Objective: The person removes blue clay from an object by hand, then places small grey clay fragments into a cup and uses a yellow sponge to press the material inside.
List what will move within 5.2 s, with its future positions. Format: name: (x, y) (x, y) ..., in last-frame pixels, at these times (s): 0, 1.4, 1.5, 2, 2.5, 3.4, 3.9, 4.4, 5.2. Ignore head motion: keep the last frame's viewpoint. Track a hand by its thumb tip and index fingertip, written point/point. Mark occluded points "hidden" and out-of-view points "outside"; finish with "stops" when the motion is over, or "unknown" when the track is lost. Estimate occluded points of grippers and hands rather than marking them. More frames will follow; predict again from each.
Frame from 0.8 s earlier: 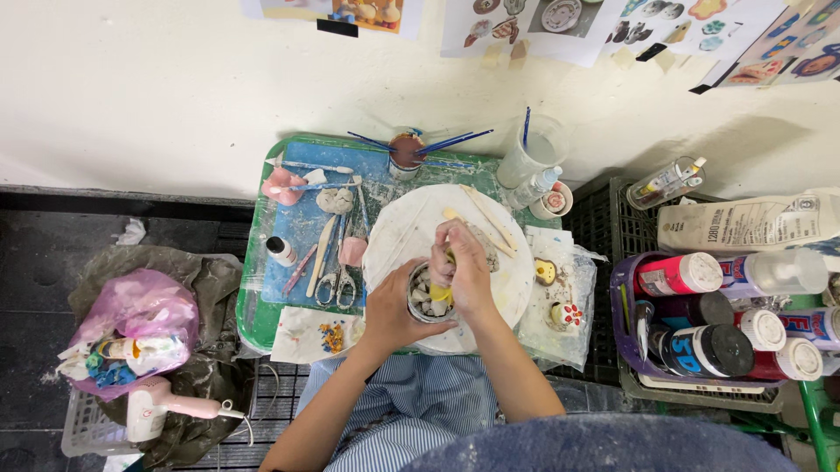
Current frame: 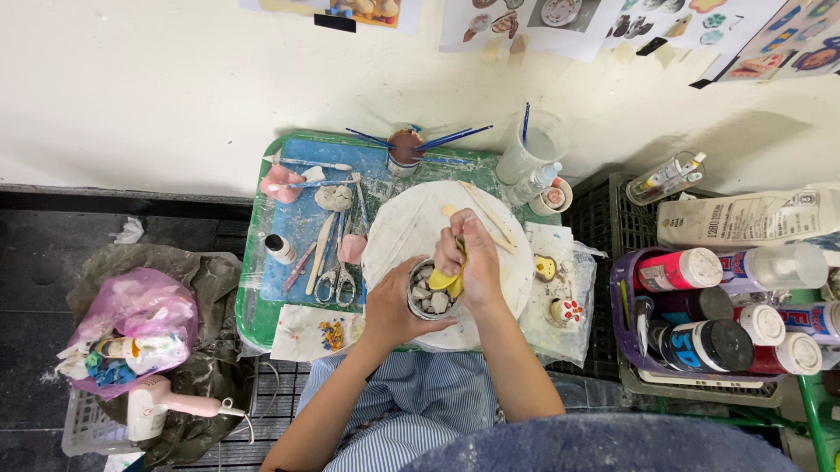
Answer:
yellow sponge: (448, 277) (437, 281) (449, 273) (573, 158) (540, 141) (560, 143) (456, 269) (452, 279) (456, 261)
right hand: (474, 220)/(458, 236) (467, 239)/(452, 246) (474, 230)/(455, 240) (590, 155)/(629, 137) (549, 141)/(552, 129) (581, 143)/(598, 132) (476, 259)/(489, 240) (460, 257)/(460, 240) (463, 233)/(457, 225)

